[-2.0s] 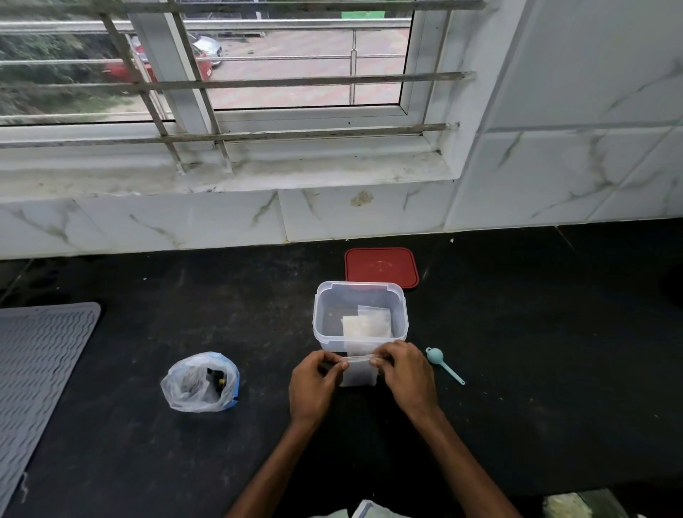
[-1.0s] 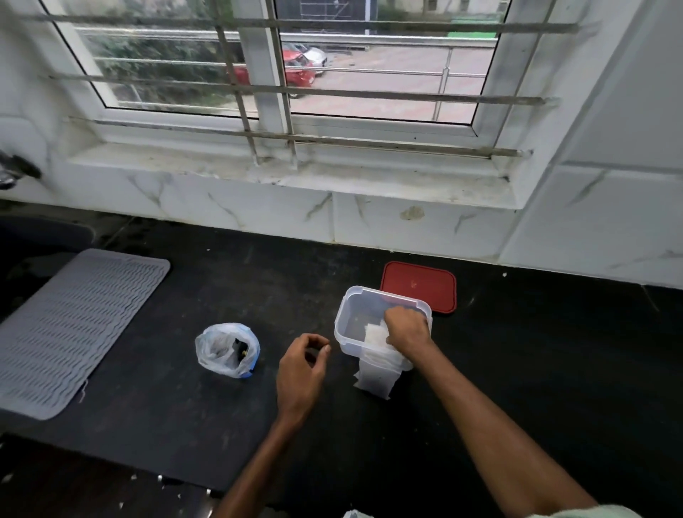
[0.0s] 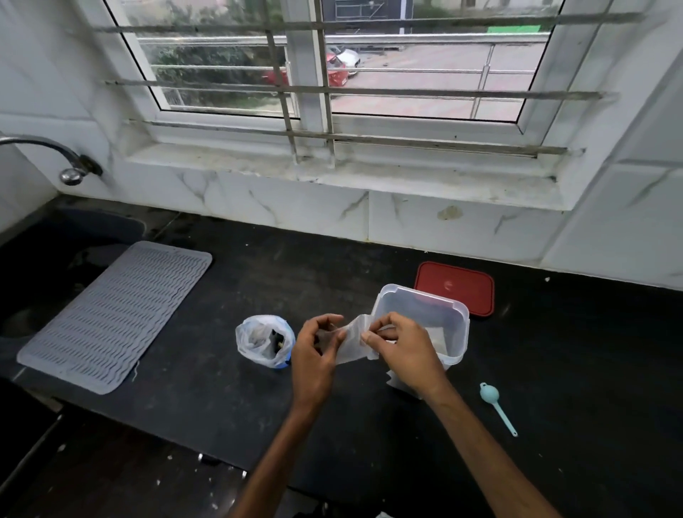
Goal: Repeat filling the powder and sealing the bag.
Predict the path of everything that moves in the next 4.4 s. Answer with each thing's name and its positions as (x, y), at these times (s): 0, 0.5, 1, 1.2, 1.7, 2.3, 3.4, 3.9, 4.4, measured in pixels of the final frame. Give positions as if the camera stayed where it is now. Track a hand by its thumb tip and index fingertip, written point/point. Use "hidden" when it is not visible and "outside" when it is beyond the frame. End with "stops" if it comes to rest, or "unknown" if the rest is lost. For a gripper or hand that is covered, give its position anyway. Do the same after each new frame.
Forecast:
small clear zip bag: (353, 340) (323, 340) (322, 335) (322, 339) (330, 378) (336, 333) (350, 351) (348, 353) (367, 374)
left hand: (345, 333)/(342, 320) (335, 343)/(327, 315) (341, 356)/(328, 311) (342, 352)/(334, 324) (345, 360)/(336, 324) (338, 352)/(331, 322) (326, 368)/(337, 353) (350, 393)/(347, 319) (371, 390)/(376, 364)
right hand: (362, 334)/(369, 326) (337, 346)/(325, 306) (313, 374)/(310, 360) (313, 370)/(306, 338) (331, 380)/(320, 315) (347, 341)/(340, 333) (352, 368)/(347, 348) (356, 382)/(342, 363) (363, 390)/(358, 391)

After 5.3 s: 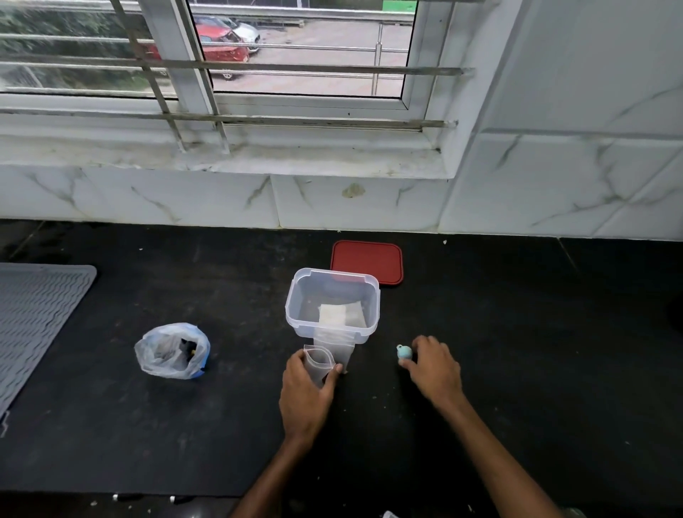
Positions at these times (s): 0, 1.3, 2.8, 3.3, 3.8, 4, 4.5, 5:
light blue measuring scoop: (406, 354) (313, 294) (169, 346) (177, 350) (180, 345) (175, 341) (168, 348) (177, 354)
left hand: (342, 366)/(312, 353) (155, 356)/(121, 368) (154, 345)/(156, 350) (142, 328)/(157, 337) (153, 345)/(142, 342) (156, 350)/(152, 340) (152, 350)/(146, 346) (148, 359)/(146, 353)
right hand: (402, 358)/(413, 348) (316, 301)/(309, 293) (181, 350)/(193, 345) (186, 350)/(199, 349) (194, 348)/(202, 343) (194, 353)/(198, 345) (186, 352)/(194, 352) (194, 359)/(200, 357)

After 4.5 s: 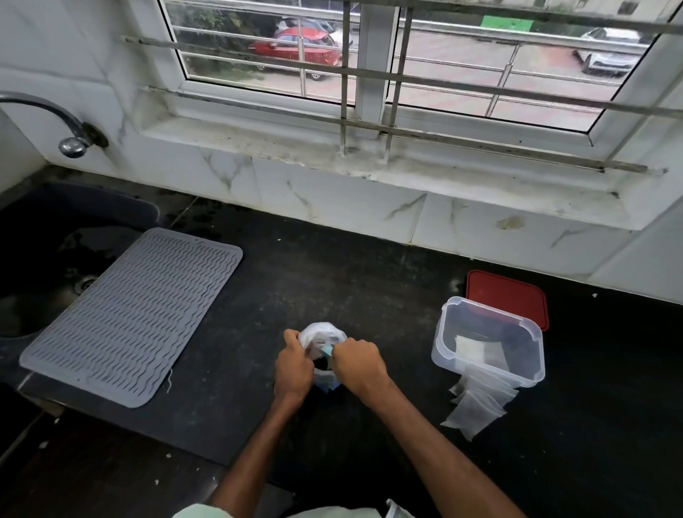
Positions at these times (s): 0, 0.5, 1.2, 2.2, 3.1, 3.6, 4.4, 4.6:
light blue measuring scoop: (328, 350) (331, 357) (338, 358) (336, 362) (495, 374) (506, 400) (499, 387) (498, 383)
left hand: (307, 347)/(302, 342) (297, 353)/(294, 346) (303, 357)/(308, 355) (323, 353)/(309, 345) (484, 407)/(461, 369) (490, 420)/(477, 397) (490, 418)/(475, 392) (491, 419)/(470, 389)
right hand: (339, 357)/(342, 358) (343, 365)/(344, 363) (346, 365)/(350, 368) (337, 374)/(337, 381) (501, 382)/(490, 390) (511, 406)/(510, 420) (516, 388)/(508, 385) (515, 387)/(509, 382)

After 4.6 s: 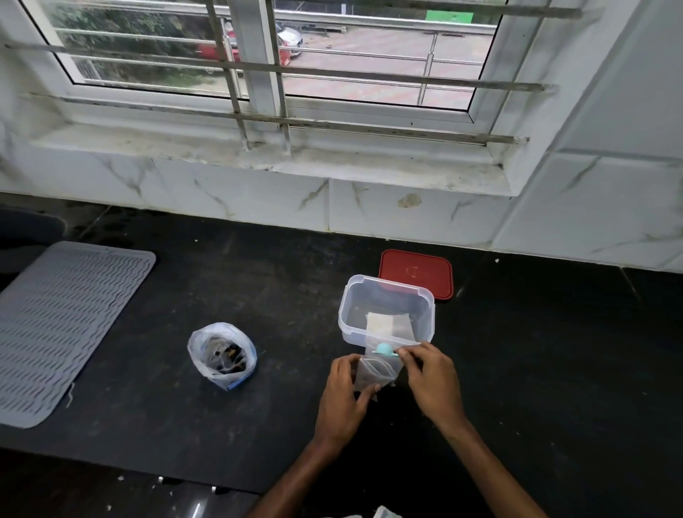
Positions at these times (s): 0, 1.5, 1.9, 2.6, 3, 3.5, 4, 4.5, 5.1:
light blue measuring scoop: (388, 350) (243, 345) (241, 349) (237, 353) (237, 357) (256, 345) (389, 348) (386, 371) (395, 361)
white and blue plastic bag of spices: (223, 356) (238, 344) (235, 344) (228, 350) (229, 348) (233, 340) (219, 340) stops
left hand: (380, 384)/(364, 359) (230, 344)/(226, 343) (229, 339)/(219, 340) (222, 335)/(216, 340) (223, 337)/(212, 339) (217, 335)/(204, 336) (361, 366)/(347, 335) (388, 384)/(384, 366) (384, 381)/(381, 359)
right hand: (401, 351)/(398, 348) (252, 349)/(248, 362) (253, 353)/(245, 364) (247, 358)/(241, 364) (247, 359)/(241, 365) (269, 350)/(264, 355) (401, 354)/(393, 354) (395, 372)/(391, 367) (405, 367)/(401, 358)

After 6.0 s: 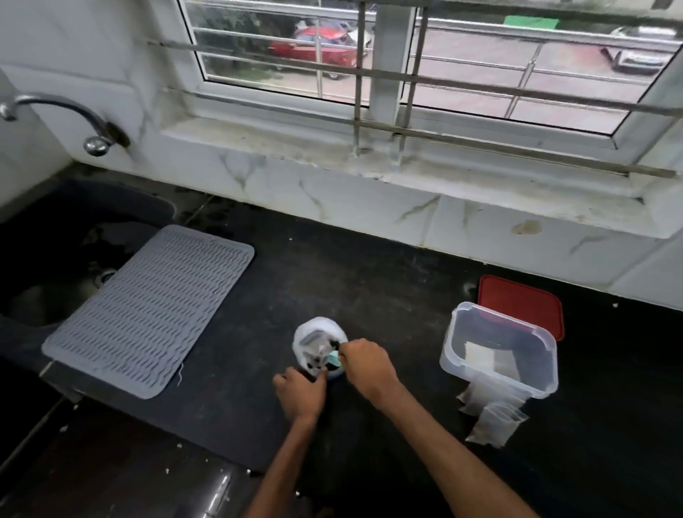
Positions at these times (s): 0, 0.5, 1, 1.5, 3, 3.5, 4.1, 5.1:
light blue measuring scoop: (333, 359) (346, 356) (349, 356) (363, 352) (519, 419) (519, 415) (599, 441) (585, 442)
white and blue plastic bag of spices: (319, 346) (341, 347) (355, 344) (351, 339) (339, 330) stops
left hand: (324, 368)/(299, 377) (330, 364)/(320, 358) (338, 354)/(337, 351) (326, 345)/(322, 350) (502, 434)/(509, 435) (496, 428)/(505, 422) (592, 449)/(586, 446) (485, 413)/(487, 411)
right hand: (347, 356)/(346, 353) (352, 356)/(351, 366) (361, 358)/(358, 361) (374, 354)/(371, 355) (529, 422)/(522, 420) (521, 427)/(519, 411) (593, 448)/(601, 444) (519, 420)/(521, 422)

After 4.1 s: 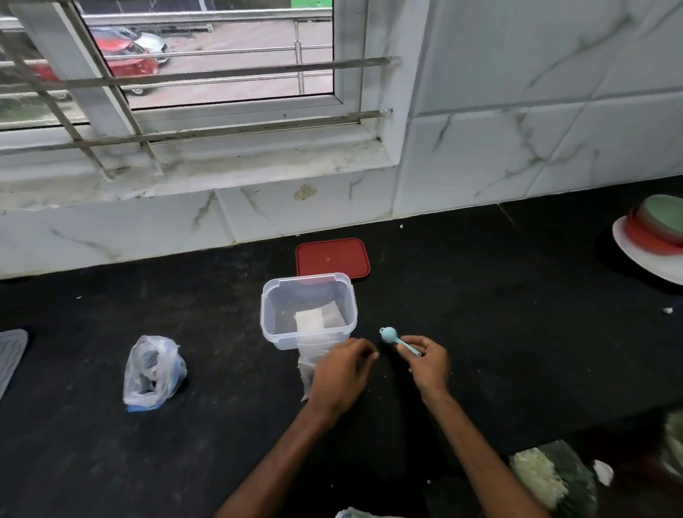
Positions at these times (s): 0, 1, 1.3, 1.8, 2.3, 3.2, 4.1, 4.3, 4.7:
small clear zip bag: (308, 376) (311, 375) (307, 376) (297, 379) (301, 376) (294, 362) (314, 366) (319, 366) (318, 357)
left hand: (376, 354)/(375, 352) (301, 372)/(300, 371) (297, 373)/(293, 373) (295, 368)/(291, 370) (294, 368)/(292, 368) (302, 379)/(298, 360) (311, 380)/(307, 369) (308, 376)/(304, 366) (313, 369)/(307, 361)
right hand: (396, 347)/(399, 342) (332, 361)/(333, 361) (329, 357)/(330, 361) (299, 365)/(300, 364) (307, 359)/(307, 361) (307, 347)/(308, 343) (318, 374)/(319, 373) (324, 370)/(330, 368) (323, 358)/(328, 346)

